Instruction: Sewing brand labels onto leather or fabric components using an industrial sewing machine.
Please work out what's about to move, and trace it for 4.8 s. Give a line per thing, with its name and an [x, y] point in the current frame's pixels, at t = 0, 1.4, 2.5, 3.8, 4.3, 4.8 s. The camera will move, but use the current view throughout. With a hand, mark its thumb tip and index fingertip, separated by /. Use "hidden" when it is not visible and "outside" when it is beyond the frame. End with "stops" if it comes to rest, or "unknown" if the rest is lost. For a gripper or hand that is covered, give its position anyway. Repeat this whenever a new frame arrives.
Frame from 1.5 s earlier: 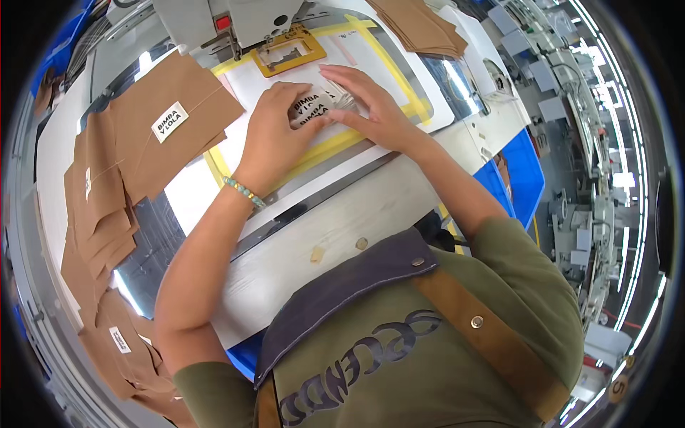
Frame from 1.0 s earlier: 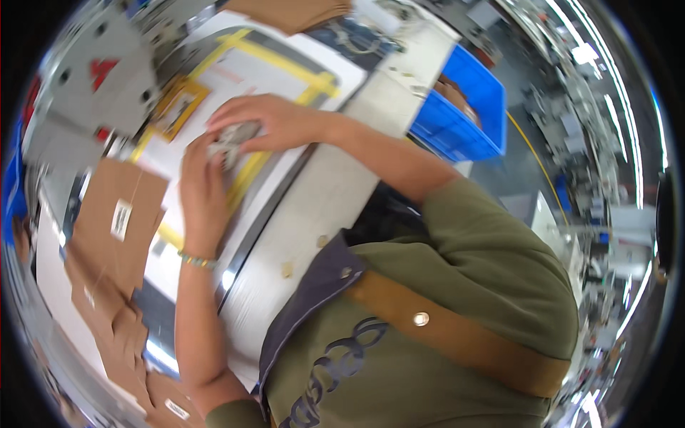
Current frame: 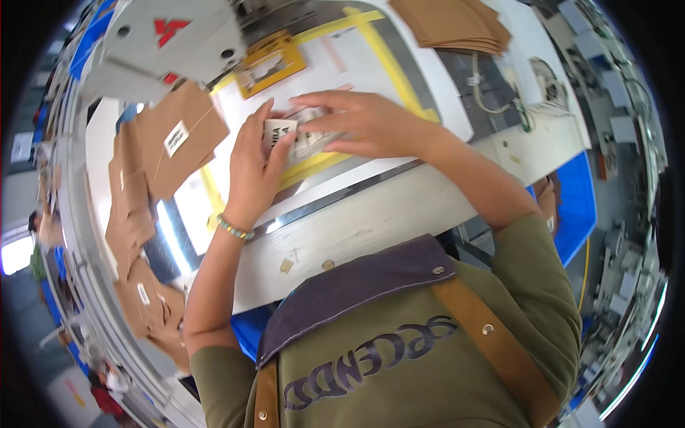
stack of white brand labels: [296, 132] [311, 135] [302, 138] [305, 139] [309, 141] [311, 132]
left hand: [288, 135]/[274, 105] [320, 176]/[281, 105] [296, 153]/[280, 106] [301, 164]/[286, 117] [306, 168]/[288, 116] [303, 162]/[289, 121]
right hand: [329, 151]/[303, 140] [337, 147]/[332, 127] [328, 152]/[308, 134] [333, 144]/[307, 120] [337, 146]/[301, 113] [412, 63]/[395, 37]

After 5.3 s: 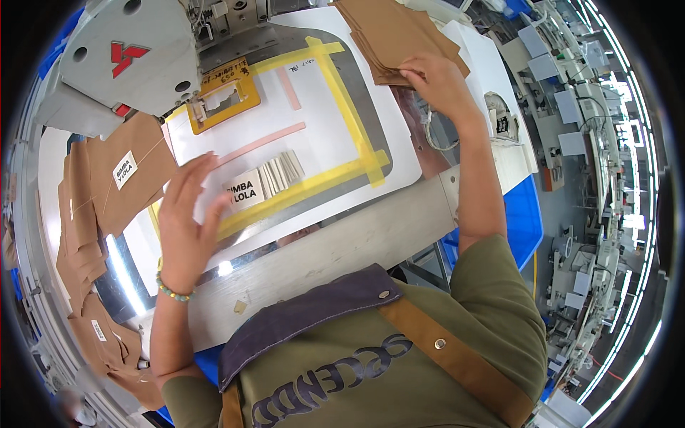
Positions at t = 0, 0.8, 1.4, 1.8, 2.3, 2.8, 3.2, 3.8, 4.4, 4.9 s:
brown fabric piece: [398, 37] [376, 35] [277, 81] [229, 114] [224, 120] [221, 121] [222, 121] [226, 122] [225, 122] [218, 123]
left hand: [226, 196]/[214, 160] [146, 158]/[141, 136] [241, 144]/[245, 133] [183, 173]/[188, 157] [202, 201]/[191, 159] [198, 203]/[188, 164] [192, 203]/[186, 170] [197, 202]/[188, 158] [200, 202]/[191, 160] [225, 215]/[209, 168]
right hand: [407, 73]/[404, 68] [358, 63]/[354, 56] [309, 132]/[298, 125] [310, 128]/[299, 102] [303, 145]/[286, 104] [303, 144]/[280, 102] [307, 136]/[290, 91] [308, 143]/[289, 105] [308, 153]/[286, 119] [274, 193]/[257, 153]

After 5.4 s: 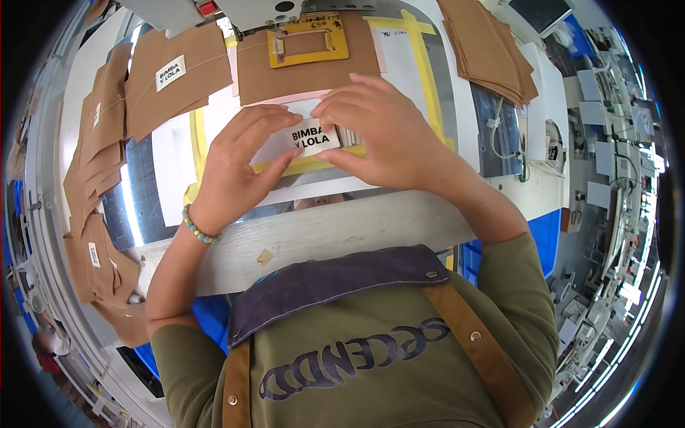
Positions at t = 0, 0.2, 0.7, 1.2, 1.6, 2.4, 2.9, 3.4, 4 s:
white BIMBA Y LOLA label: [314, 137] [307, 118] [298, 41] [302, 42] [297, 45] [293, 42] [297, 28] [148, 91] [148, 91]
left hand: [294, 157]/[296, 122] [284, 142]/[288, 106] [279, 100]/[290, 59] [290, 92]/[293, 53] [278, 96]/[285, 56] outside [329, 285]/[362, 273] [229, 77]/[236, 55] [258, 81]/[271, 55]
right hand: [325, 155]/[328, 130] [318, 135]/[324, 111] [311, 53]/[309, 37] [332, 71]/[328, 51] [324, 65]/[304, 54] [326, 56]/[302, 50] [310, 50]/[296, 39] [384, 30]/[375, 16] [390, 28]/[381, 17]

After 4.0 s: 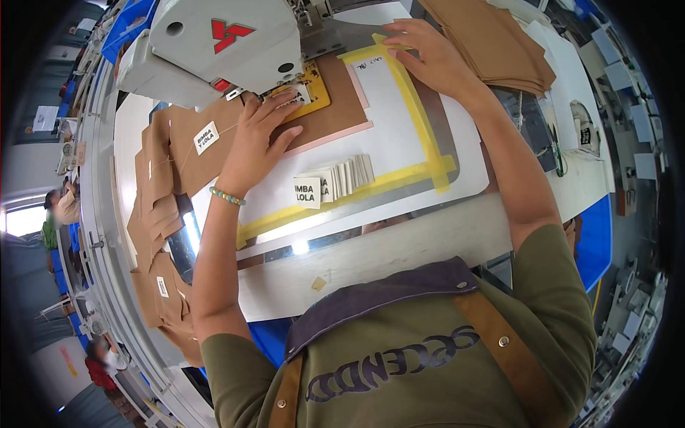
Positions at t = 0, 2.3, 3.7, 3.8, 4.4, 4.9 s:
brown fabric piece: [308, 107] [328, 100] [204, 148] stops
brown fabric piece: [484, 41] [484, 41] [451, 27] [440, 33] [426, 54] [430, 52]
left hand: [291, 129]/[296, 104] [270, 137]/[274, 126] [288, 164]/[297, 137] [301, 159]/[311, 132] [316, 139]/[327, 110] [332, 134]/[347, 109]
right hand: [396, 52]/[385, 43] [492, 55]/[487, 43] [440, 54]/[436, 47] [425, 67]/[419, 60] [426, 109]/[420, 99] [440, 105]/[438, 107]

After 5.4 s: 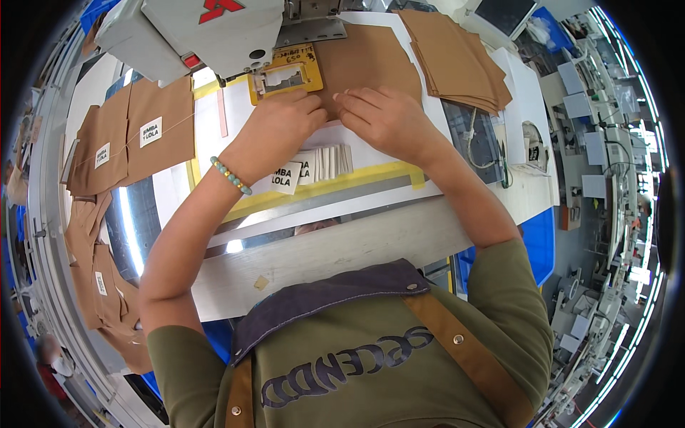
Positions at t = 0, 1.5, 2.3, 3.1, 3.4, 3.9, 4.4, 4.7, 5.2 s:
brown fabric piece: [356, 73] [281, 103] [281, 107] [273, 99] stops
white BIMBA Y LOLA label: [284, 178] [284, 178] [284, 178] [278, 83] stops
left hand: [306, 126]/[312, 120] [225, 159]/[228, 130] [238, 167]/[240, 130] [246, 147]/[251, 116] [262, 152]/[278, 126] [274, 126]/[278, 91] [270, 123]/[272, 90] [263, 120]/[266, 93] [265, 156]/[280, 130]
right hand: [358, 121]/[352, 118] [358, 134]/[341, 99] [346, 140]/[332, 112] [294, 86]/[283, 80] [303, 89]/[295, 83] [300, 102]/[295, 88] [308, 101]/[303, 83] [302, 104]/[288, 85] [298, 105]/[280, 92]

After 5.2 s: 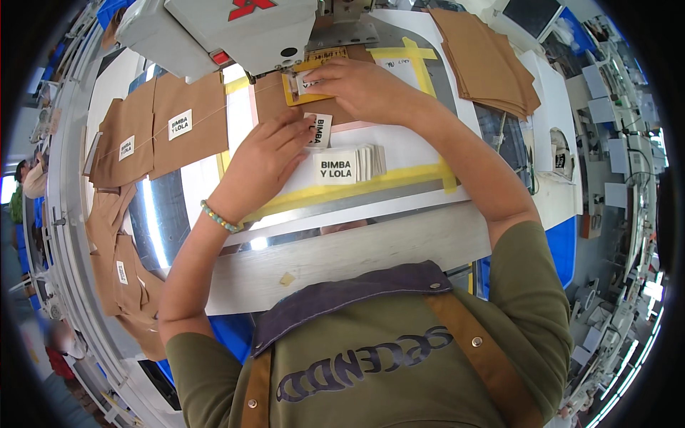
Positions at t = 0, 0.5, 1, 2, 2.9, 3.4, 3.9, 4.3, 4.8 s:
brown fabric piece: [187, 122] [187, 122] [187, 122] [187, 122] [187, 122] [187, 122] [187, 122] [187, 122] [123, 143]
brown fabric piece: [316, 100] [316, 100] [316, 100] [316, 100] [316, 100] [316, 100] [316, 100] [335, 97] [185, 115]
white BIMBA Y LOLA label: [309, 82] [306, 78] [305, 67] [283, 79] stops
white BIMBA Y LOLA label: [317, 129] [300, 124] [294, 147] [265, 171] stops
left hand: [297, 154]/[312, 129] [277, 144]/[290, 130] [265, 160]/[288, 143] [279, 117]/[286, 91] [282, 111]/[291, 85] [250, 115]/[242, 78] [233, 117]/[237, 92] [254, 119]/[260, 110] [144, 163]/[147, 150]
right hand: [330, 103]/[311, 90] [327, 93]/[309, 89] [317, 88]/[306, 76] [434, 60]/[424, 55] [428, 65]/[419, 62] [421, 70]/[416, 67] [501, 79]/[500, 70] [484, 100]/[483, 89] [479, 97]/[478, 89]

